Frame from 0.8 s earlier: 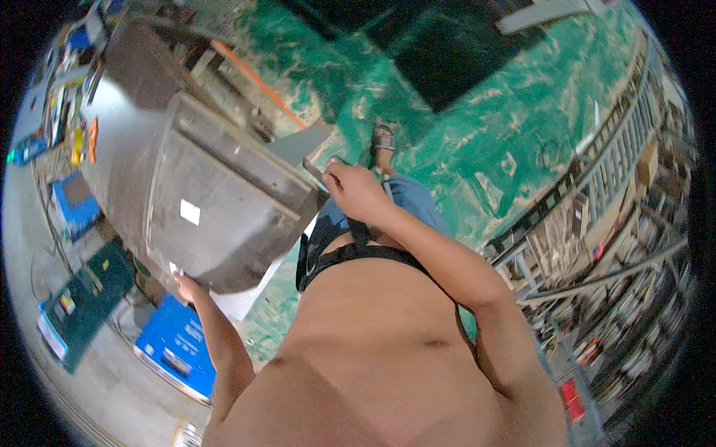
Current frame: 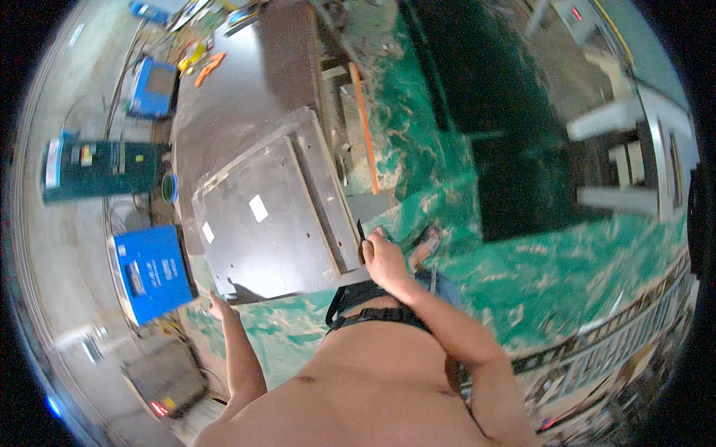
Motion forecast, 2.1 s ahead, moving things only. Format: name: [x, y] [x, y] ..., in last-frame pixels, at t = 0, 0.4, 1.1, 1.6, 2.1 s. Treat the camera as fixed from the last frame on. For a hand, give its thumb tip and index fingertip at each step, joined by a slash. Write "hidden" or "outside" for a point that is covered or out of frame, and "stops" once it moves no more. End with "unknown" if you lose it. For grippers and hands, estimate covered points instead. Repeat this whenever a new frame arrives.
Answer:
stack of dark brown wooden panels with white labels: [277, 218] [293, 229] [301, 242] [269, 210] [268, 221]
flat metal scraper blade: [361, 238] [387, 185] [389, 93] hidden hidden
left hand: [212, 287]/[219, 290] [248, 312]/[260, 296] [248, 313]/[263, 307] [253, 312]/[272, 307] [260, 309]/[280, 312]
right hand: [369, 240]/[375, 238] [396, 195]/[399, 202] [393, 91]/[400, 100] [289, 113]/[294, 114] [291, 128]/[297, 127]

